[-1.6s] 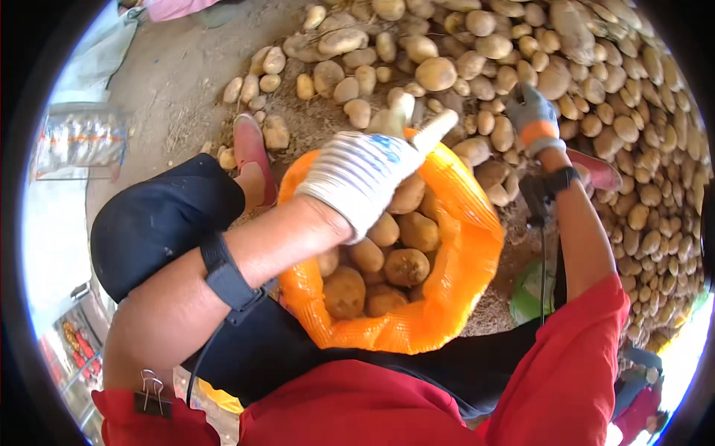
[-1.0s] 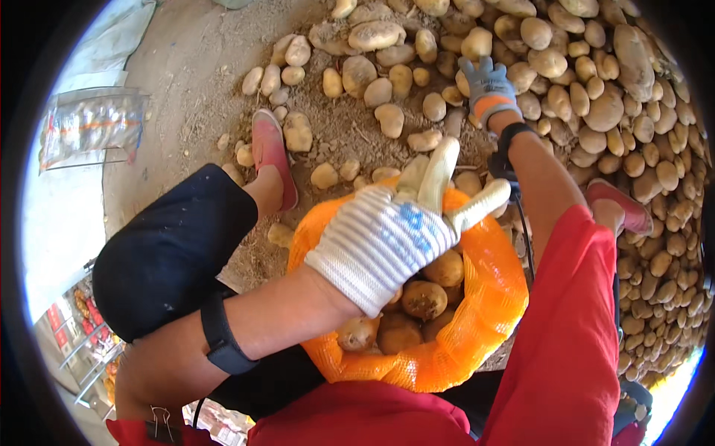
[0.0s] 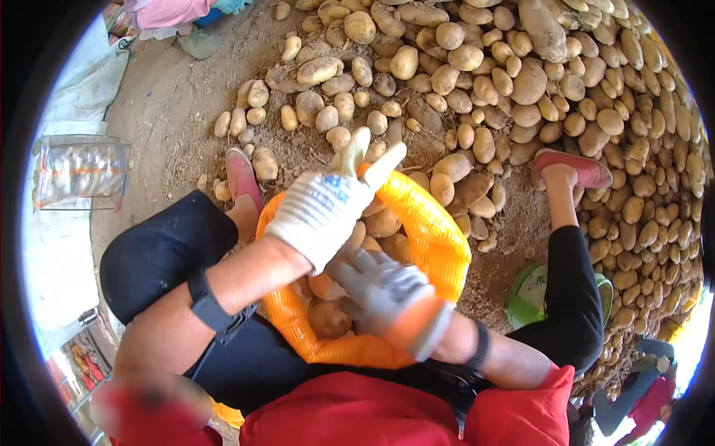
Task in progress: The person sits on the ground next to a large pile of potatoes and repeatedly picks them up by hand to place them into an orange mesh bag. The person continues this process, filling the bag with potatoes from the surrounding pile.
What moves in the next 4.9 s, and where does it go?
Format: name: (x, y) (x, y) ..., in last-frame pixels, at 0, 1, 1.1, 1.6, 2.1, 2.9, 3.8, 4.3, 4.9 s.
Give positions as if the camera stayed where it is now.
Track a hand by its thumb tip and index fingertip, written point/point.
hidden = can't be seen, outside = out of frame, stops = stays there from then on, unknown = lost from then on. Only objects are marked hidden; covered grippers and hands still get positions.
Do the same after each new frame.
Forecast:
orange mesh bag: (366, 268) (376, 256) (367, 262) (371, 253) (369, 265) (372, 267) (348, 243) (369, 268) (366, 272)
round yellow potato: (327, 283) (344, 274) stops
rough dark brown potato: (425, 115) (425, 115) (425, 115) (422, 103) (498, 157) (636, 293) hidden hidden hidden
round dusty potato: (309, 108) (309, 108) (309, 108) (309, 108) (309, 108) (309, 108) (327, 103) (480, 210) (386, 252)
left hand: (362, 194)/(388, 142) (366, 197)/(401, 154) (348, 208)/(383, 162) (351, 212)/(384, 164) (347, 196)/(373, 141) (369, 194)/(361, 194) (396, 235)/(416, 197) (367, 221)/(381, 154) (381, 198)/(376, 193)
right hand: (355, 294)/(336, 265) (452, 132)/(457, 131) (433, 117)/(437, 118) (406, 121)/(434, 102) (515, 154)/(480, 146) (645, 276)/(644, 253) (328, 136)/(320, 108) (466, 196)/(480, 193) (387, 272)/(403, 228)

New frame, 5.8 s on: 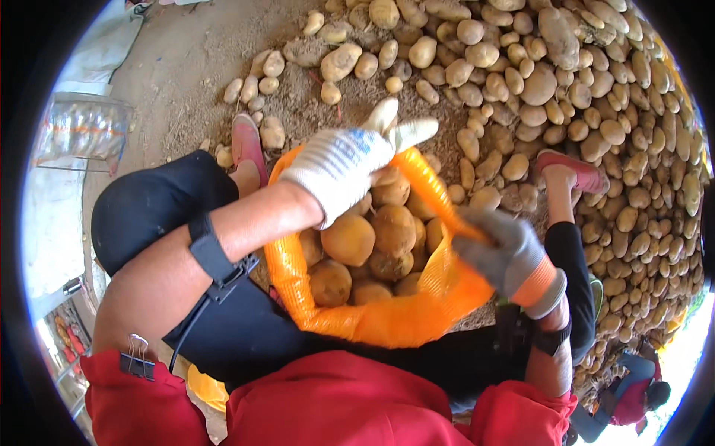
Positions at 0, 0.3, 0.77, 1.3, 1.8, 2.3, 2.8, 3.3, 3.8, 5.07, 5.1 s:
orange mesh bag: (378, 248) (368, 237) (359, 212) (374, 242) (371, 238) (370, 232) (371, 234) (386, 247) (390, 246) (363, 235) (376, 235)
long yellow potato: (341, 61) (341, 61) (355, 73) (515, 155) (414, 178) (424, 172) hidden hidden hidden hidden hidden
large long knobbly potato: (559, 39) (559, 39) (559, 39) (559, 39) (559, 39) (559, 39) (559, 39) (559, 39) (559, 39) (529, 115) (547, 138)
left hand: (392, 167)/(420, 117) (368, 176)/(414, 140) (410, 195)/(438, 156) (383, 154)/(430, 115) (389, 161)/(424, 122) (395, 147)/(461, 113) (433, 182)/(485, 136) (439, 192)/(487, 142) (445, 198)/(510, 173) (455, 316)/(452, 305) (454, 318)/(450, 307)
right hand: (463, 244)/(462, 216) (448, 138)/(455, 123) (362, 77)/(355, 66) (532, 192)/(524, 138) (413, 191)/(440, 161) (422, 181)/(442, 151) (460, 197)/(486, 165) (483, 227)/(482, 210) (474, 240)/(474, 218) (589, 129)/(559, 118) (581, 145)/(552, 136)

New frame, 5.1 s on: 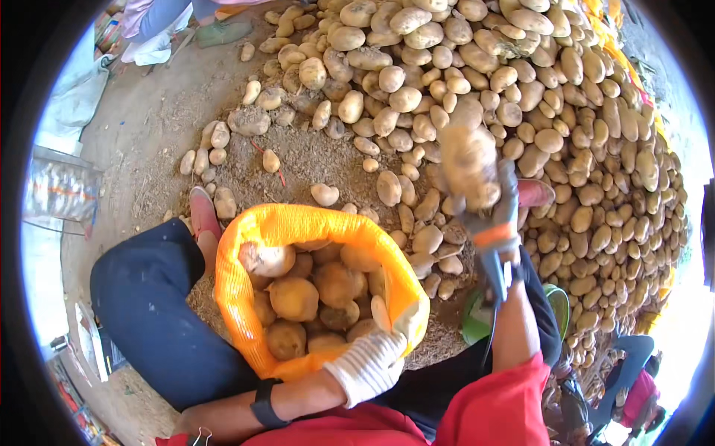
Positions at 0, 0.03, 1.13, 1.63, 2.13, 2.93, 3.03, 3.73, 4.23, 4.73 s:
orange mesh bag: (320, 292) (331, 291) (336, 288) (337, 287) (361, 280) (352, 281) (353, 279) (332, 289) (335, 296) (339, 296)
long yellow potato: hidden hidden (373, 257) (373, 257) (378, 251) (341, 261) (341, 261) (341, 261) hidden hidden
large long knobbly potato: (469, 164) (487, 184) (385, 295) (385, 297) (403, 296) (380, 297) (383, 296) (381, 270) (395, 259) (394, 259)
left hand: (410, 359)/(407, 350) (410, 361)/(406, 351) (451, 348)/(464, 322) (469, 349)/(478, 319) (477, 347)/(488, 315) (480, 356)/(492, 337) (481, 352)/(495, 331) (448, 357)/(471, 338) (356, 259)/(373, 210) (345, 274)/(381, 228)
right hand: (533, 165)/(504, 158) (525, 183)/(497, 178) (403, 309)/(400, 294) (399, 293)/(406, 284) (414, 284)/(402, 255) (399, 305)/(390, 282) (391, 288)/(393, 275) (388, 258)/(375, 242) (395, 273)/(419, 231) (401, 266)/(416, 228)

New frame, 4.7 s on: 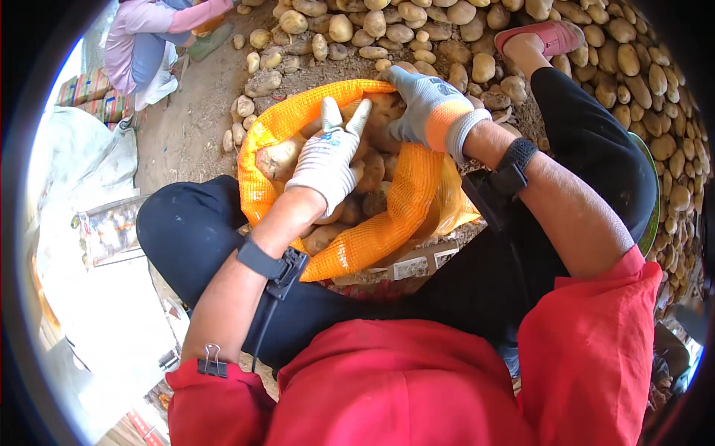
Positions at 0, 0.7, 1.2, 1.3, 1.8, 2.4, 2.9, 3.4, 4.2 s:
orange mesh bag: (349, 181) (349, 186) (358, 179) (355, 174) (354, 169) (354, 180) (353, 181) (355, 183) (373, 173)
long yellow potato: hidden hidden (383, 128) (385, 127) (362, 141) (332, 161) stops
large oval tan potato: outside outside outside outside outside outside outside (418, 11) (363, 173)
left hand: (354, 161)/(362, 102) (402, 152)/(384, 119) (383, 136)/(363, 109) (388, 134)/(369, 113) (396, 161)/(372, 100) (456, 228)/(461, 168) (454, 218)/(460, 179) (454, 231)/(459, 214) (485, 197)/(494, 178)
right hand: (396, 125)/(393, 85) (408, 134)/(398, 94) (446, 135)/(437, 118) (447, 136)/(438, 121) (430, 113)/(421, 114) (449, 14)/(457, 19) (428, 1)/outside outside (394, 177)/(370, 142)

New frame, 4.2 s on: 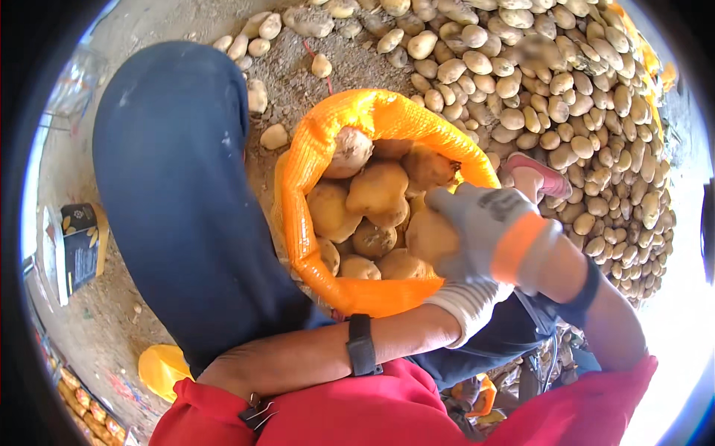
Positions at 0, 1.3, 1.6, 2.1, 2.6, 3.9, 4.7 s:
orange mesh bag: (382, 205) (399, 208) (407, 209) (386, 207) (379, 200) (393, 212) (373, 224)
large oval tan potato: (433, 234) (455, 219) stops
large long dusty potato: hidden hidden (564, 165) (540, 162) (498, 163) hidden (433, 295)
left hand: (477, 287)/(484, 275) (462, 293)/(492, 268) (457, 295)/(494, 261) (451, 284)/(476, 257) (460, 292)/(501, 254) (445, 308)/(469, 292) (409, 317)/(445, 319)
right hand: (450, 251)/(443, 206) (567, 166)/(577, 168) (572, 163)/(565, 159) (569, 173)/(540, 152) (531, 218)/(515, 141) (456, 290)/(443, 256) (558, 155)/(569, 151)

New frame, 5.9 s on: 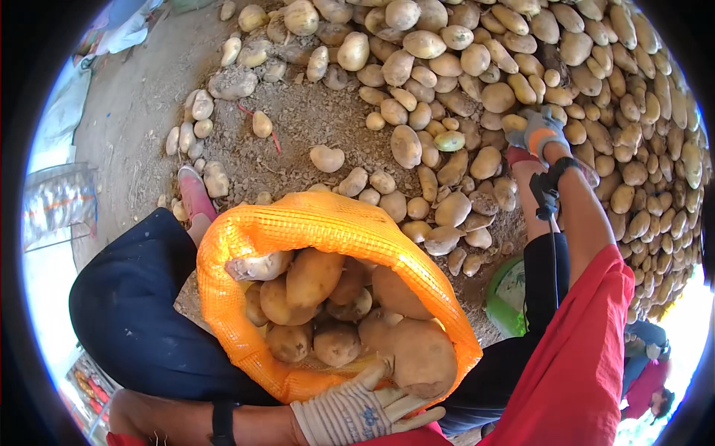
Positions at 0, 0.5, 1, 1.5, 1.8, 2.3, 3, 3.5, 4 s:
orange mesh bag: (333, 301) (338, 302) (333, 299) (351, 276) (341, 265) (339, 272) (349, 293) (341, 299) (334, 296)
large long dusty potato: (420, 357) (418, 349) (426, 356) (445, 341) (443, 338) (432, 337) (438, 341) (438, 348) (434, 353)
pair of oval potatoes: hidden (582, 138) (461, 193) (461, 422) (340, 323) (353, 311) (352, 303) stops
medium oval potato: hidden hidden hidden hidden hidden hidden outside (392, 39) (418, 59)
left hand: (385, 413)/(438, 410) (394, 400)/(441, 397) (405, 414)/(449, 401) (440, 389)/(481, 384) (433, 395)/(471, 381) (436, 383)/(479, 376) (414, 372)/(452, 365) (407, 388)/(451, 392) (412, 411)/(452, 396)
right hand: (512, 133)/(524, 114) (576, 126)/(572, 133) (457, 195)/(466, 172) (388, 425)/(420, 255) (345, 351)/(358, 305) (378, 300)/(354, 278) (399, 108)/(401, 75) (400, 55)/(395, 21) (420, 82)/(432, 51)

